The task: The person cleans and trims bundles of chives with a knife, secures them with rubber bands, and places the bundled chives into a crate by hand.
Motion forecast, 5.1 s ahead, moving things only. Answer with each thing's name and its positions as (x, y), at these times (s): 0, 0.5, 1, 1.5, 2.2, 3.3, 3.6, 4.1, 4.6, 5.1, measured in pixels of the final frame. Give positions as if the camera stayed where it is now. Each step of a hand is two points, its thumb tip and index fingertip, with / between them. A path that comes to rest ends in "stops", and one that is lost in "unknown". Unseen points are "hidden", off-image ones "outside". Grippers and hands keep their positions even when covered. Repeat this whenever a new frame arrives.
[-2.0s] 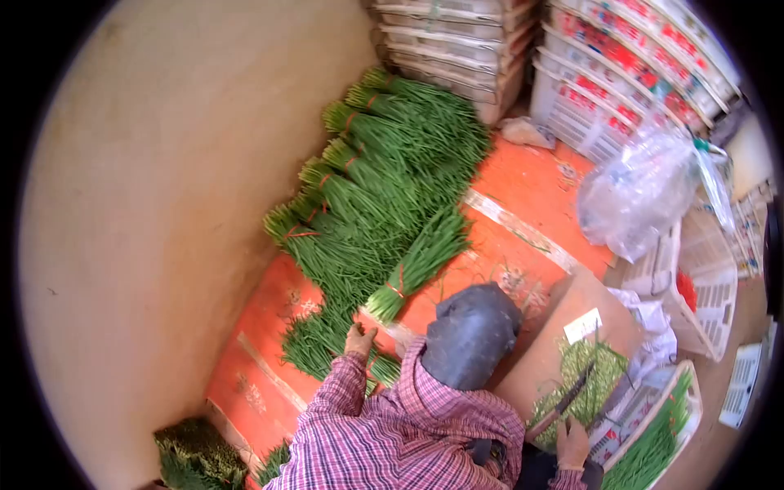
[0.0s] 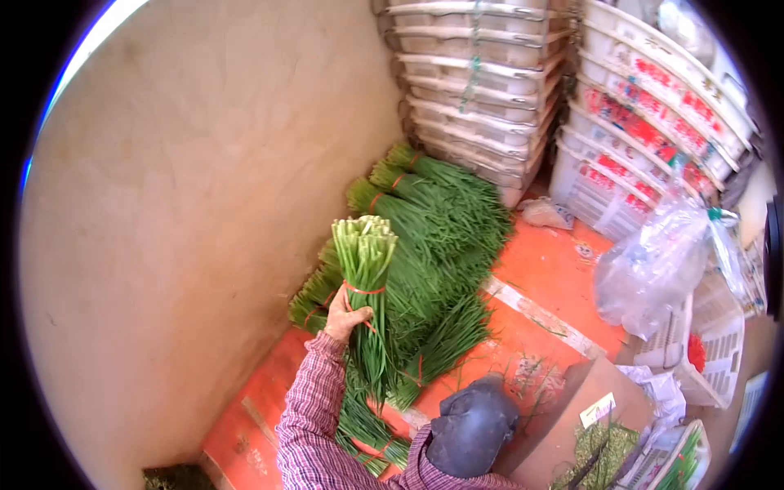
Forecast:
banded bundle of green chives: hidden (555, 354) (566, 442) (568, 448) (566, 439) (567, 437) (566, 440) stops
dark-bladed knife: hidden (588, 478) outside outside outside (593, 487) (582, 487) outside outside outside

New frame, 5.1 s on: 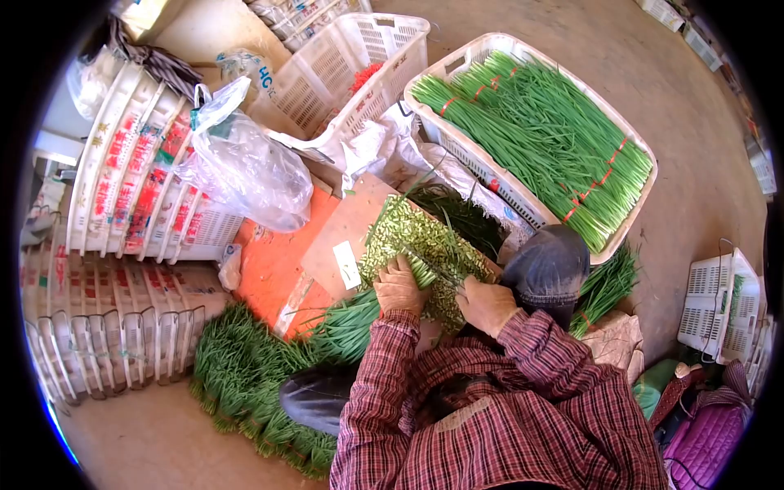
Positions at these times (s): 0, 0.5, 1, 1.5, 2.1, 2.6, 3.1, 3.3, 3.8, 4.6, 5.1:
banded bundle of green chives: (372, 306) (370, 302) (349, 344) (397, 362) (364, 344) (383, 344) (345, 304) (340, 299) (322, 287) (320, 268) (325, 276)
dark-bladed knife: (446, 277) (439, 270) (402, 289) hidden hidden hidden hidden hidden hidden hidden hidden
left hand: (429, 288)/(399, 261) (407, 305)/(371, 264) (289, 331)/(332, 258) (339, 345)/(362, 261) (277, 336)/(312, 248) (303, 312)/(290, 254) (224, 276)/(229, 245) (215, 270)/(217, 247) (208, 269)/(206, 253) stops
right hand: (458, 298)/(471, 290) (450, 284)/(459, 276) (410, 296)/(415, 255) (350, 324)/(347, 220) (374, 392)/(365, 273) (390, 366)/(376, 288) (447, 287)/(434, 252) (453, 307)/(442, 282) (412, 329)/(408, 322) (409, 345)/(388, 329) (391, 330)/(376, 318)

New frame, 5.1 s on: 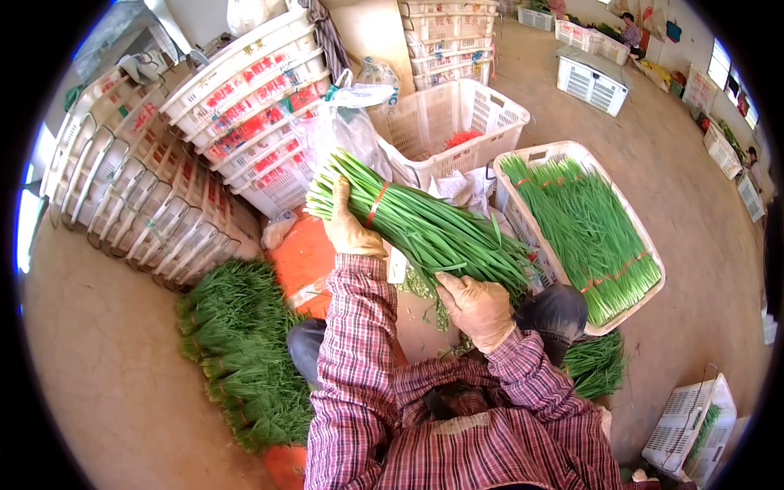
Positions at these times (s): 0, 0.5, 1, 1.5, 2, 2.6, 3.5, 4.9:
banded bundle of green chives: (423, 228) (422, 222) (433, 218) (421, 215) (419, 216) (429, 217) (433, 218) (456, 258)
left hand: (337, 179)/(338, 173) (340, 181)/(337, 175) (355, 182)/(349, 176) (340, 178)/(340, 171) (333, 180)/(334, 172) (352, 179)/(349, 171) (365, 177)/(354, 168) (408, 219)/(404, 187)
right hand: (443, 291)/(441, 273) (429, 273)/(435, 260) (433, 258)/(443, 257) (438, 288)/(446, 282) (458, 306)/(450, 287) (430, 258)/(437, 248) (435, 255)/(440, 250) (441, 276)/(464, 225)

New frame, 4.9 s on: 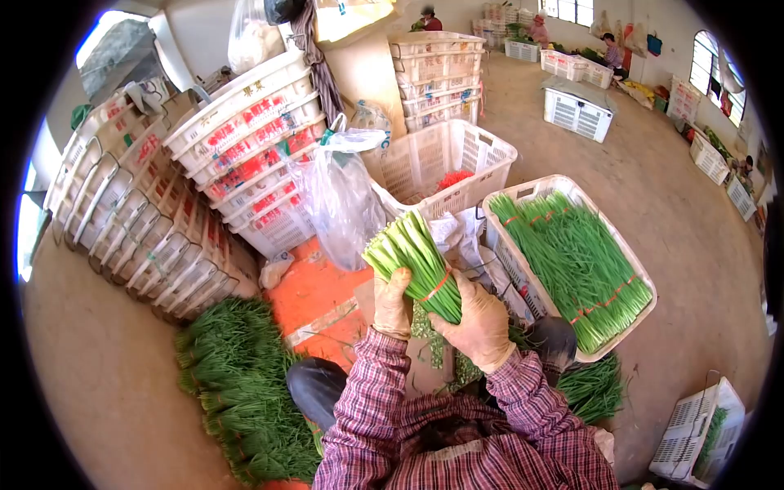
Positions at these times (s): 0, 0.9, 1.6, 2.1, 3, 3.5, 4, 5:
banded bundle of green chives: (446, 300) (447, 314) (453, 318) (455, 318) (459, 322) (450, 314) (441, 299) (447, 285)
left hand: (400, 266)/(396, 235) (442, 275)/(413, 240) (447, 277)/(428, 243) (449, 274)/(425, 241) (474, 308)/(431, 241) (455, 279)/(424, 234) (402, 213)/(407, 208) (454, 274)/(433, 250)
right hand: (432, 317)/(452, 269) (453, 263)/(460, 250) (470, 252)/(471, 242) (459, 275)/(469, 266) (482, 271)/(484, 257) (506, 248)/(510, 245) (441, 301)/(443, 266) (446, 288)/(462, 243)

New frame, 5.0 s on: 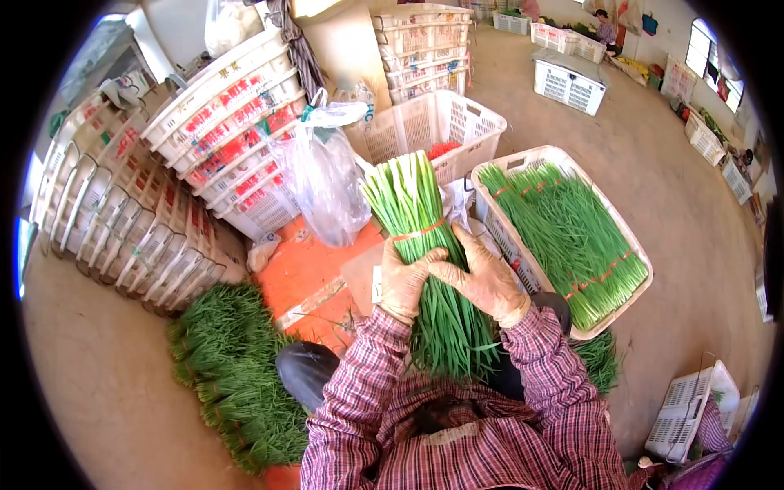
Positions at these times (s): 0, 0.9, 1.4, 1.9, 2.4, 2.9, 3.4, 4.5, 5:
banded bundle of green chives: (435, 263) (461, 285) (589, 201) (574, 205) (545, 208) (535, 211) (531, 218) (541, 220) (541, 220)
left hand: (442, 251)/(419, 226) (465, 293)/(439, 237) (552, 333)/(555, 300) (510, 227)/(504, 205) (511, 200)/(510, 183) (528, 187)/(523, 172) (523, 189)/(522, 179) (344, 278)/(331, 266) (321, 294)/(307, 283)
right hand: (432, 267)/(450, 218) (479, 263)/(461, 232) (579, 173)/(593, 151) (548, 195)/(567, 176) (516, 195)/(531, 182) (516, 191)/(522, 188) (537, 227)/(551, 206) (542, 268)/(552, 252) (583, 256)/(589, 261)

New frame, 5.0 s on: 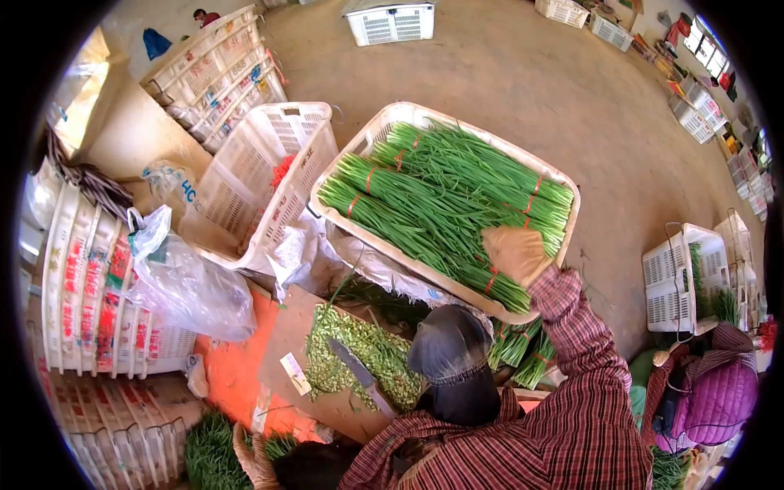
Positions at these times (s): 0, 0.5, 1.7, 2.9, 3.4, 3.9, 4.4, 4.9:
banded bundle of green chives: (517, 343) (517, 343) (517, 343) (544, 318) (614, 416) (544, 482) (479, 459) (476, 470)
left hand: (254, 435)/(238, 425) (248, 465)/(238, 460) (239, 465)/(229, 461) (231, 434)/(217, 428) (511, 411)/(537, 365) (460, 380)/(479, 323) (438, 360)/(421, 320) (432, 364)/(426, 323)
right hand: (487, 243)/(497, 243) (519, 261)/(525, 263) (531, 339)/(533, 342) (512, 343)/(512, 345) (562, 411)/(531, 412) (528, 425)/(508, 340) (474, 397)/(497, 338) (474, 411)/(509, 335)

